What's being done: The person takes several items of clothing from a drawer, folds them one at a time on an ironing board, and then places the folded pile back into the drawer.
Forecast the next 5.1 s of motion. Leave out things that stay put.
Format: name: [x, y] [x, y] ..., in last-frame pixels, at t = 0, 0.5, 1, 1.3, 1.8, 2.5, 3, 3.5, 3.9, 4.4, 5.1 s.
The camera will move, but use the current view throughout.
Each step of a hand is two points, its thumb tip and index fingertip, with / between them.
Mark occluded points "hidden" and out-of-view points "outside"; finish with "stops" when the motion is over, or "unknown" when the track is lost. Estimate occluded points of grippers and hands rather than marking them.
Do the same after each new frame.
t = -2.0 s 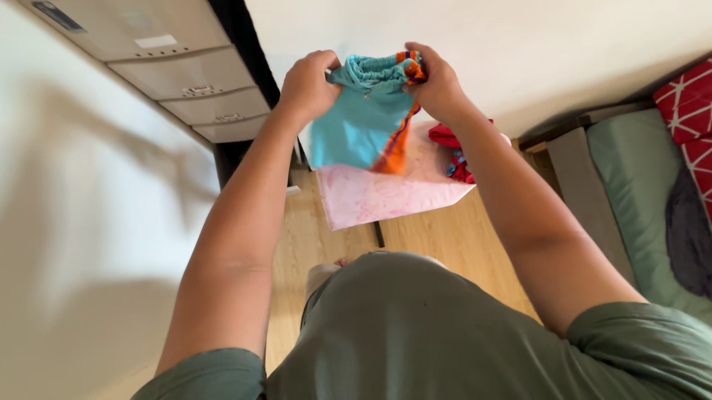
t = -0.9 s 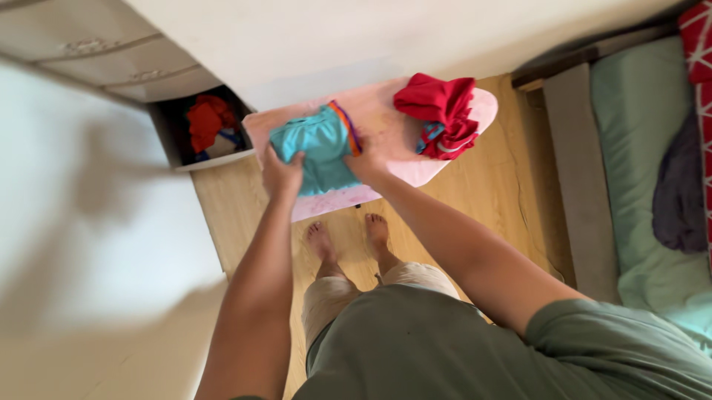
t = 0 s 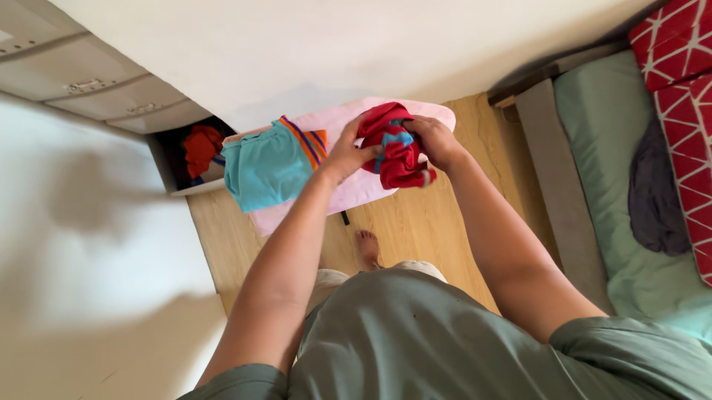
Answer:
turquoise shorts with orange stripes: [273, 166] [273, 166] [273, 166] [273, 166] [273, 166] [262, 186] [279, 199] stops
red shirt with blue lettering: [394, 144] [370, 141] [341, 83] [327, 88] [334, 97] [391, 151] [383, 157] [375, 160] [383, 155] [393, 166] [396, 170]
left hand: [382, 149]/[371, 116] [381, 81]/[367, 80] outside outside [263, 139]/[266, 129] [300, 166]/[292, 152] [350, 211]/[349, 207] [350, 207]/[352, 203] [353, 218]/[356, 202] [365, 192]/[366, 198] [358, 179]/[340, 161]
right hand: [413, 122]/[402, 122] [401, 133]/[397, 131] [418, 108]/[416, 111] [411, 77]/[396, 68] [324, 65]/[309, 50] [467, 127]/[464, 117] [462, 131]/[459, 118] [451, 145]/[461, 133] [410, 187]/[403, 180] [409, 171]/[407, 170] [471, 120]/[475, 121]

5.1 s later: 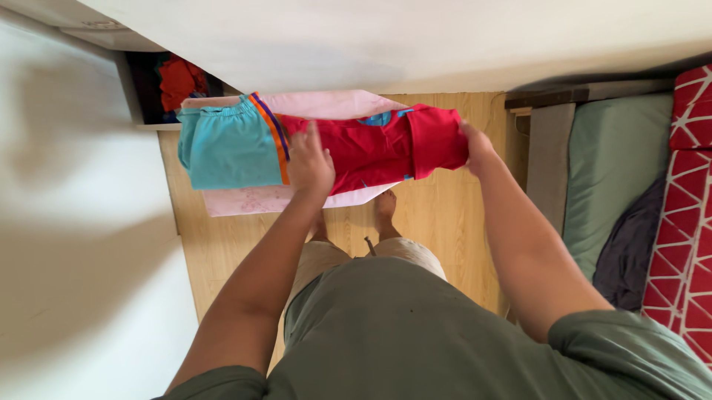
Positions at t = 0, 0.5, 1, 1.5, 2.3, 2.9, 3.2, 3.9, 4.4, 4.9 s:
turquoise shorts with orange stripes: [234, 144] [234, 144] [234, 144] [234, 144] [234, 144] [234, 144] [234, 144] [234, 144] [234, 144] [239, 125]
red shirt with blue lettering: [376, 149] [398, 139] [346, 142] [355, 139] [369, 135] [363, 142] [369, 139] [367, 137] [409, 127] [440, 106]
left hand: [332, 148]/[317, 123] [384, 150]/[385, 135] [311, 153]/[298, 145] [344, 115]/[343, 106] [335, 192]/[343, 183] [338, 147]/[317, 142] [341, 181]/[325, 161] [349, 155]/[349, 150] [367, 152]/[371, 125] [216, 134]/[174, 126]
right hand: [465, 121]/[469, 123] [475, 123]/[476, 110] [372, 138]/[395, 126] [369, 146]/[367, 125] [406, 191]/[389, 178] [394, 144]/[406, 132] [373, 156]/[368, 126] [369, 147]/[378, 142] [412, 142]/[412, 112] [347, 118]/[360, 102]

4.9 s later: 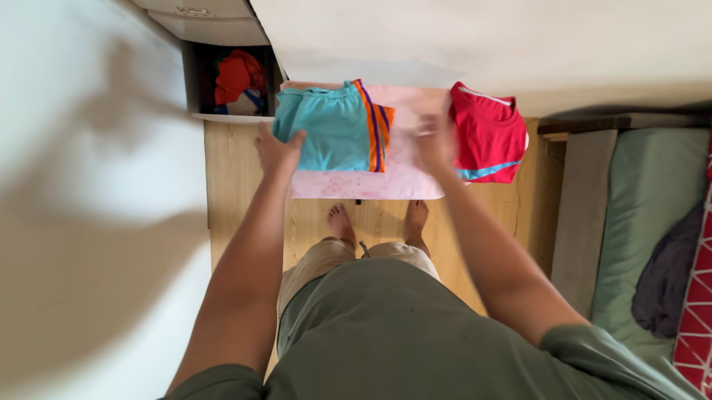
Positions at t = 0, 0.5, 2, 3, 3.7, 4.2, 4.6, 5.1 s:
turquoise shorts with orange stripes: [332, 129] [363, 141] [480, 61] stops
orange shirt with green sleeves: [238, 77] [238, 77] [238, 77] [225, 80] [193, 2] outside outside outside
left hand: [299, 134]/[263, 121] [347, 144]/[341, 135] [165, 100]/[167, 79] [172, 76]/[177, 69] outside unknown
right hand: [419, 134]/[433, 121] [399, 144]/[400, 129] [187, 81]/[185, 76] [202, 56]/[206, 50] outside outside outside outside

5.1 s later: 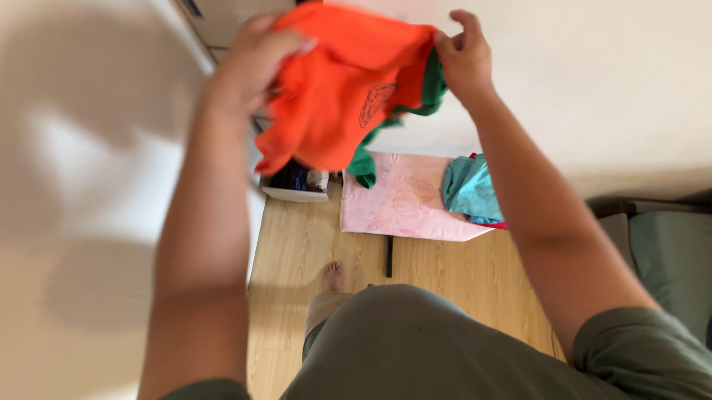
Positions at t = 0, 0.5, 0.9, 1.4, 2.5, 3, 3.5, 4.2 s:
orange shirt with green sleeves: [345, 87] [397, 122] [420, 132] [421, 144] [431, 165] [435, 136] [441, 137] [446, 111]
left hand: [310, 44]/[318, 31] [405, 84]/[401, 56] [402, 175]/[381, 149] [451, 169]/[430, 141] [333, 149]/[353, 155] [319, 92]/[334, 99] [322, 91]/[332, 97] [309, 68]/[314, 69]
right hand: [436, 45]/[442, 35] [415, 133]/[407, 128] [489, 88]/[474, 80] [501, 102]/[524, 101] [580, 83]/[554, 102] [597, 116]/[594, 98] [583, 112]/[582, 92] [599, 123]/[605, 102]

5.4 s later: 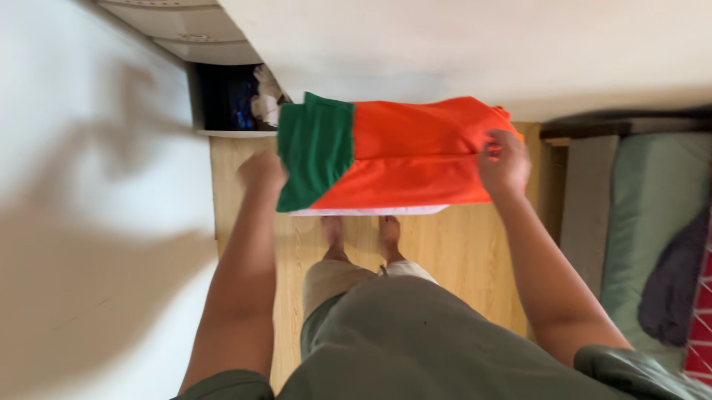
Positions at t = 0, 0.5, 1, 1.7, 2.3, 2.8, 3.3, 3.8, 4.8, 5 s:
orange shirt with green sleeves: [392, 156] [406, 153] [389, 152] [385, 167] [390, 165] [377, 158] [351, 156] [339, 160] [316, 165] [315, 164]
left hand: [282, 169]/[278, 167] [311, 154]/[310, 146] [290, 92]/[278, 100] [266, 181]/[274, 171] [275, 143]/[264, 129] [370, 174]/[382, 160] [366, 153]/[384, 149] [354, 164]/[357, 155] [288, 166]/[290, 157] [290, 165]/[292, 156]
right hand: [482, 146]/[485, 137] [358, 147]/[355, 137] [452, 99]/[449, 88] [498, 159]/[498, 154] [507, 167]/[518, 146] [497, 157]/[507, 142] [437, 151]/[442, 131] [393, 160]/[408, 149] [352, 185]/[356, 167] [360, 187]/[361, 166]

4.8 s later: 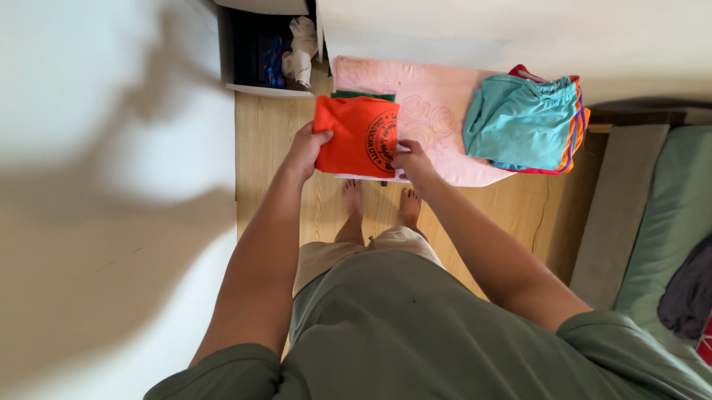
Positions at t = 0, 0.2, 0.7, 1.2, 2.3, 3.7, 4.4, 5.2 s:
turquoise shorts with orange stripes: [525, 122] [525, 122] [525, 122] [525, 122] [525, 122] [652, 126] outside [581, 147]
orange shirt with green sleeves: [357, 134] [356, 133] [363, 133] [366, 125] [413, 101] outside [621, 150] [634, 170]
left hand: [329, 132]/[330, 123] [332, 131]/[333, 122] [382, 98]/[374, 87] [337, 92]/[332, 99] [406, 122]/[408, 91] [600, 153]/[604, 142] [681, 113]/[691, 93] [477, 165]/[475, 138]
right hand: [395, 160]/[399, 141] [401, 163]/[403, 140] [392, 149]/[395, 139] [385, 146]/[386, 122] [416, 134]/[426, 104] outside [646, 146]/[642, 139] [516, 127]/[519, 111]

